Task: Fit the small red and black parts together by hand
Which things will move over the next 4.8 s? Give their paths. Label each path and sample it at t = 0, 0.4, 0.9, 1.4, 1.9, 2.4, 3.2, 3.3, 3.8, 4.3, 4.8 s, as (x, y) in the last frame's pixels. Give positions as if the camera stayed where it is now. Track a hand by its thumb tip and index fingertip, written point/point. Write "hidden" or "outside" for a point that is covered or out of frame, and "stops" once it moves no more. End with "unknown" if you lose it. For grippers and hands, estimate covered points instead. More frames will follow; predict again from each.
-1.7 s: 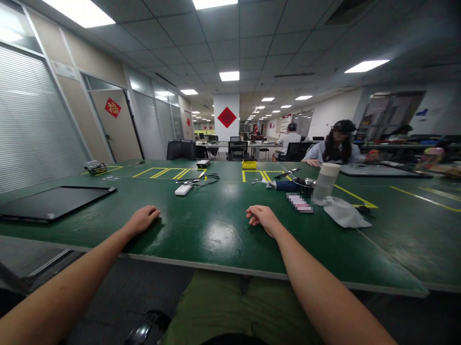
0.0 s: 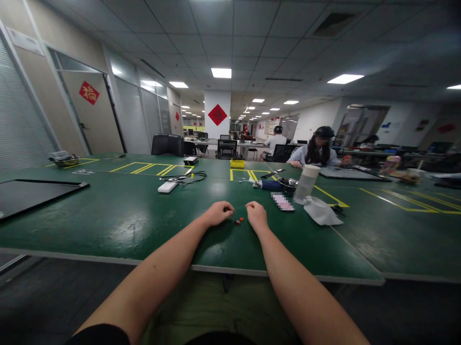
small red part: (238, 222) (236, 220) (233, 207) (232, 208) hidden hidden (235, 208) stops
left hand: (232, 214)/(235, 214) (236, 222)/(237, 220) (233, 210)/(235, 205) (234, 209)/(234, 204) (237, 209)/(238, 205) (236, 213)/(235, 209) (234, 211)/(235, 208) (233, 211)/(235, 207) stops
right hand: (250, 208)/(245, 208) (242, 220)/(238, 219) (239, 208)/(239, 205) (238, 208)/(239, 205) (234, 214)/(239, 213) (236, 212)/(235, 206) (240, 206)/(241, 202) stops

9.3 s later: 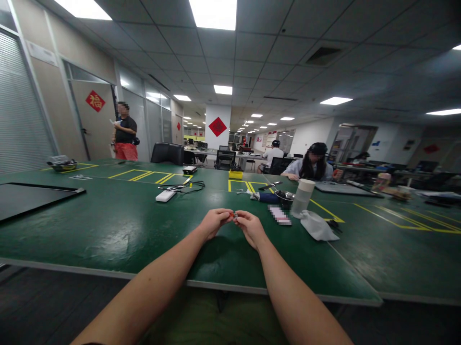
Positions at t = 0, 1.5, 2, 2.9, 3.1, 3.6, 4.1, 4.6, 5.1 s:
left hand: (230, 215)/(232, 212) (225, 204)/(234, 212) (224, 204)/(234, 212) (225, 203)/(234, 213) (225, 204)/(234, 213) (225, 204)/(234, 213) (234, 219)/(235, 219) (232, 224)/(232, 222) (232, 222)/(232, 218)
right hand: (237, 219)/(237, 213) (259, 207)/(241, 214) (258, 207)/(241, 213) (257, 207)/(241, 213) (257, 207)/(241, 213) (256, 207)/(241, 213) (241, 212)/(237, 218) (233, 226)/(233, 221) (234, 224)/(234, 219)

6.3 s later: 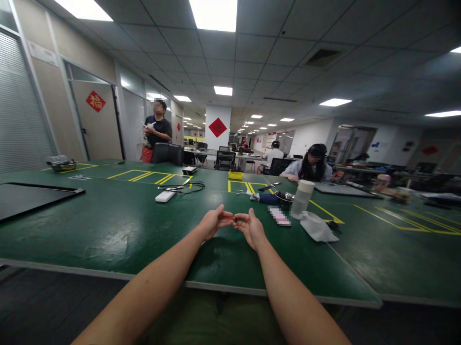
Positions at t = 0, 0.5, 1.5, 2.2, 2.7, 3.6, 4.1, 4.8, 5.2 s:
left hand: (223, 206)/(231, 215) (221, 204)/(232, 215) (220, 203)/(233, 215) (221, 204)/(234, 216) (221, 204)/(234, 216) (221, 204)/(234, 215) (232, 221)/(236, 217) stops
right hand: (250, 209)/(238, 217) (256, 209)/(238, 216) (259, 209)/(240, 216) (259, 209)/(239, 216) (259, 210)/(240, 216) (258, 209)/(241, 215) (242, 215)/(237, 217) (233, 222)/(235, 220) (236, 219)/(236, 216)

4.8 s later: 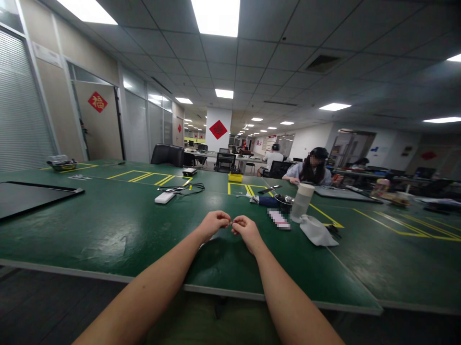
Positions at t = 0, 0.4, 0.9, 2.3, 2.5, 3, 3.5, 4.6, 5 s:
left hand: (229, 224)/(230, 221) (229, 223)/(231, 220) (229, 224)/(231, 219) (230, 224)/(233, 222) (230, 224)/(233, 221) (228, 224)/(233, 221) (228, 224)/(233, 221) (227, 211)/(231, 219) (226, 210)/(231, 218)
right hand: (233, 224)/(234, 223) (235, 222)/(236, 218) (235, 225)/(235, 220) (235, 223)/(233, 219) (235, 223)/(233, 220) (237, 222)/(234, 219) (237, 224)/(233, 219) (249, 212)/(237, 218) (250, 212)/(237, 219)

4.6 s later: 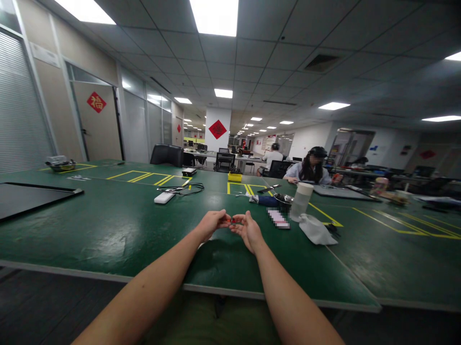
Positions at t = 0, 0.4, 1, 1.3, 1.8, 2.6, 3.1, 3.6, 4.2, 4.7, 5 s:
left hand: (226, 211)/(230, 218) (225, 210)/(230, 218) (225, 210)/(231, 218) (228, 215)/(231, 219) (228, 223)/(230, 220) (226, 211)/(230, 219) stops
right hand: (248, 212)/(236, 218) (249, 212)/(236, 218) (248, 212)/(236, 218) (238, 219)/(235, 219) (232, 226)/(232, 220) (245, 212)/(235, 218) stops

